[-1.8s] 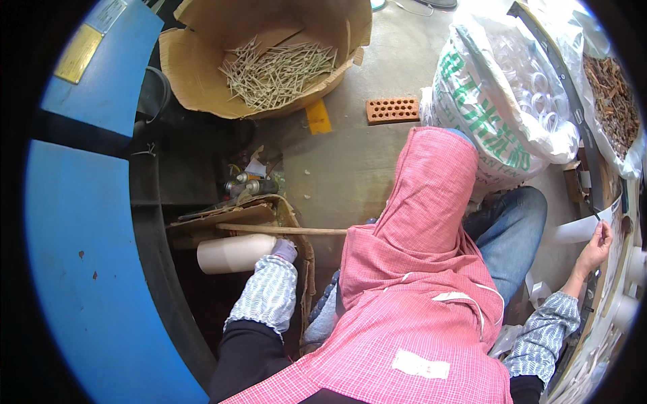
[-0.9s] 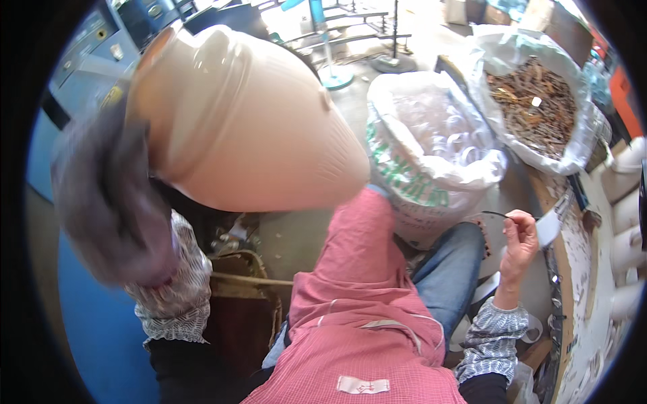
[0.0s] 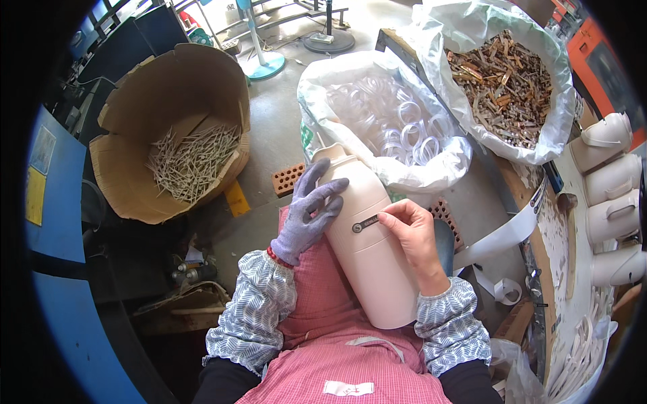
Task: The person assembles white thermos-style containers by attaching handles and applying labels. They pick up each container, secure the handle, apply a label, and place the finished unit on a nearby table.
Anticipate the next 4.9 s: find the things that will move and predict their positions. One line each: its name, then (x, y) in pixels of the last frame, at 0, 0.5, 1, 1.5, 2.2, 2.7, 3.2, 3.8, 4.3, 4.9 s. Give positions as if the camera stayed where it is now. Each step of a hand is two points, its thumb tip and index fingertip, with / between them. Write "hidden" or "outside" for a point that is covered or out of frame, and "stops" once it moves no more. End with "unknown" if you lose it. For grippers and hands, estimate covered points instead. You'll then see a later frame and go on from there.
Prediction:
cream thermos shell with side handle: (369, 242) (366, 246) (363, 294) (234, 291) (64, 189) (527, 335) (485, 244) (440, 221) (520, 290) (395, 258)
clear plastic ring: hidden hidden hidden hidden (384, 143) (457, 151) (551, 208) hidden hidden hidden
thin cream plastic sprue stick: (317, 137) (321, 138) (223, 162) (99, 290) hidden hidden hidden hidden hidden hidden
left hand: (340, 206)/(343, 183) (331, 155)/(320, 140) (215, 254)/(213, 165) (116, 275)/(123, 263) (105, 173)/(73, 163) (455, 272)/(493, 178) (508, 258)/(566, 185) (469, 282)/(521, 226) (441, 306)/(484, 301) (367, 142)/(350, 143)
right hand: (380, 216)/(382, 213) (363, 217)/(386, 208) (403, 224)/(396, 208) (345, 202)/(338, 186) (393, 140)/(390, 129) (458, 137)/(459, 151) (532, 241)/(541, 229) (473, 259)/(471, 251) (558, 251)/(559, 230) (522, 200)/(525, 196)

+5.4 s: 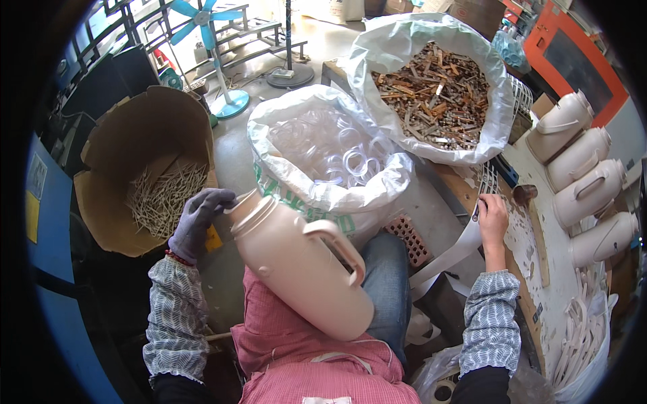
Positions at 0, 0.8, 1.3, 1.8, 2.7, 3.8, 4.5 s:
cream thermos shell with side handle: (301, 268) (336, 288) (339, 333) (336, 334) (342, 333) (343, 335) (327, 315)
small amber handle insert: hidden (437, 117) (345, 245) (332, 269) hidden (327, 275) (328, 346)
left hand: (225, 198)/(232, 194) (301, 241)/(302, 237) (333, 261)/(332, 233) (322, 284)/(328, 256) (326, 286)/(320, 287) (323, 288)/(324, 266) (312, 365)/(313, 332)
right hand: (481, 201)/(482, 197) (436, 120)/(436, 119) (344, 255)/(332, 238) (340, 277)/(339, 266) (342, 284)/(340, 276) (337, 279)/(340, 275) (342, 355)/(338, 344)

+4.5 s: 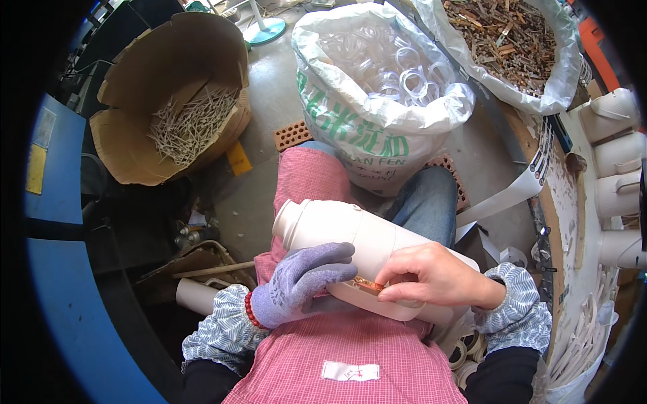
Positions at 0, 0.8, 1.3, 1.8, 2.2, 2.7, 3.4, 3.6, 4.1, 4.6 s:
cream thermos shell with side handle: (369, 247) (426, 274) (506, 214) (499, 215) (447, 197) (393, 180) (284, 159) (294, 167) (357, 176) (371, 166)
small amber handle insert: (368, 286) (506, 206) (545, 173) (536, 174) (483, 133) (406, 105) (246, 97) (251, 106) (325, 108) (332, 85)
wooden-handled mallet: (579, 197) (579, 197) (572, 192) (574, 206) (575, 214) stops
round cream base cap: hidden hidden hidden hidden hidden (453, 347) (388, 308) (424, 265) (494, 184) (501, 169)
left hand: (343, 307)/(355, 268) (384, 256)/(404, 212) (484, 128)/(486, 113) (465, 119)/(484, 112) (410, 80)/(412, 83) (300, 107)/(313, 106) (186, 171)/(185, 159) (184, 180)/(193, 171) (247, 175)/(254, 167) (231, 166)/(234, 154)
right hand: (383, 299)/(380, 285) (441, 273)/(449, 247) (567, 178)/(581, 175) (565, 191)/(571, 179) (525, 316)/(516, 322) (467, 330)/(478, 325) (396, 341)/(380, 310) (452, 253)/(433, 234) (464, 226)/(493, 192) (494, 195)/(500, 171)

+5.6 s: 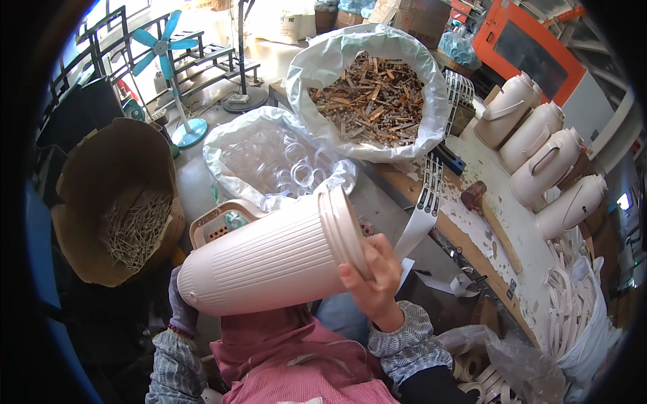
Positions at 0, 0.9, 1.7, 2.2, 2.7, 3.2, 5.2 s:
cream thermos shell with side handle: (265, 261) (257, 297) (314, 304) (304, 340) (304, 340) (310, 343) (553, 188)
round cream base cap: (346, 234) (318, 317) hidden hidden hidden hidden (520, 219)
cream U-shaped carry handle: hidden hidden (547, 283) (385, 145) (350, 204) (322, 227) (542, 162)
left hand: (177, 272)/(188, 266) (212, 290)/(221, 264) (327, 337)/(362, 306) (360, 229)/(376, 201) (276, 299)/(275, 241) (274, 309)/(278, 306) (483, 233)/(490, 223)
right hand: (336, 264)/(349, 235) (298, 271)/(297, 270) (535, 274)/(537, 272) (344, 271)/(352, 258) (368, 293)/(353, 287) (347, 298)/(335, 289) (574, 197)/(584, 197)

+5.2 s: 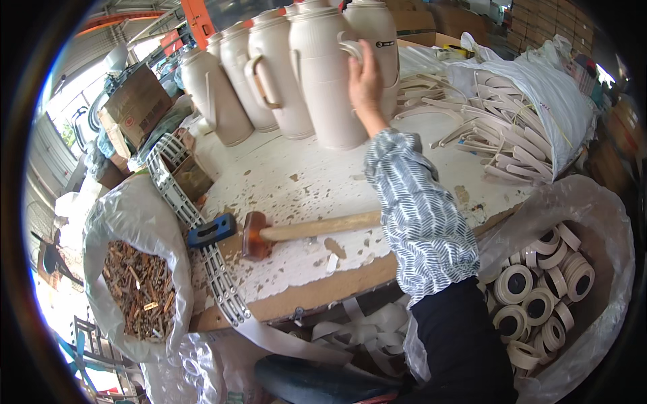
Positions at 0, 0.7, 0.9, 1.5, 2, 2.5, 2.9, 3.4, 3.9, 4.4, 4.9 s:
cream thermos shell with side handle: (329, 81) (288, 82) stops
round cream base cap: (344, 144) (309, 140) (309, 140) (309, 140) hidden hidden hidden hidden hidden hidden hidden
cream U-shaped carry handle: (297, 76) (254, 76) (254, 76) hidden hidden hidden hidden hidden hidden hidden hidden
cream thermos with label and carry handle: (378, 53) (352, 60) (339, 69) stops
bunch of cream carry handles: (425, 96) (425, 96) (415, 91) (417, 123) hidden hidden hidden hidden hidden (335, 319) (335, 319)
left hand: (234, 377)/(237, 342) (360, 313)/(364, 270) (355, 304)/(363, 274) (352, 302)/(358, 272) (153, 402)/(148, 401) outside outside outside unknown
right hand: (351, 57)/(362, 41) (394, 97)/(390, 88) (394, 102)/(401, 91) (417, 173)/(421, 159) (307, 384)/(276, 370) outside outside outside outside outside outside

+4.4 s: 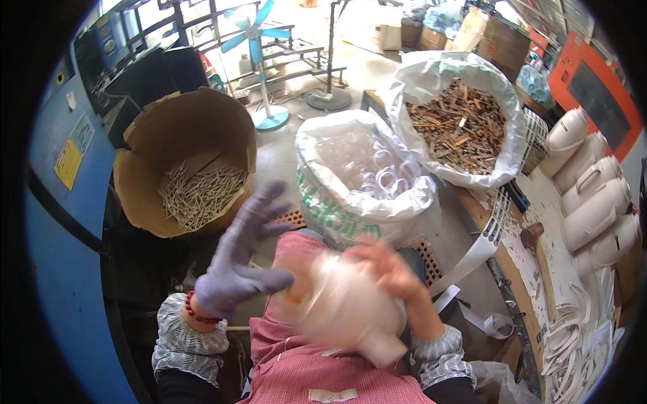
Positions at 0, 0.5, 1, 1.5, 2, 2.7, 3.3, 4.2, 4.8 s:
cream thermos shell with side handle: (339, 305) (313, 315) (245, 235) (243, 235) (202, 189) (372, 278) (396, 282) (381, 303) (396, 316)
clear plastic ring: hidden hidden hidden hidden hidden (391, 181) (420, 264) (407, 282) hidden
thin cream plastic sprue stick: hidden (237, 290) (164, 237) (165, 224) hidden hidden hidden hidden hidden
left hand: (296, 293)/(298, 218) (270, 332)/(250, 280) (197, 232)/(188, 224) (204, 218)/(195, 212) (175, 159)/(168, 139) (363, 299)/(372, 270) (399, 314)/(420, 257) (388, 316)/(402, 304) (386, 341)/(404, 327)
right hand: (373, 285)/(352, 247) (357, 332)/(352, 291) (273, 342)/(243, 321) (217, 273)/(192, 258) (327, 162)/(327, 149) (388, 173)/(391, 169) (425, 253)/(414, 227) (432, 307)/(423, 302) (425, 334)/(422, 330)

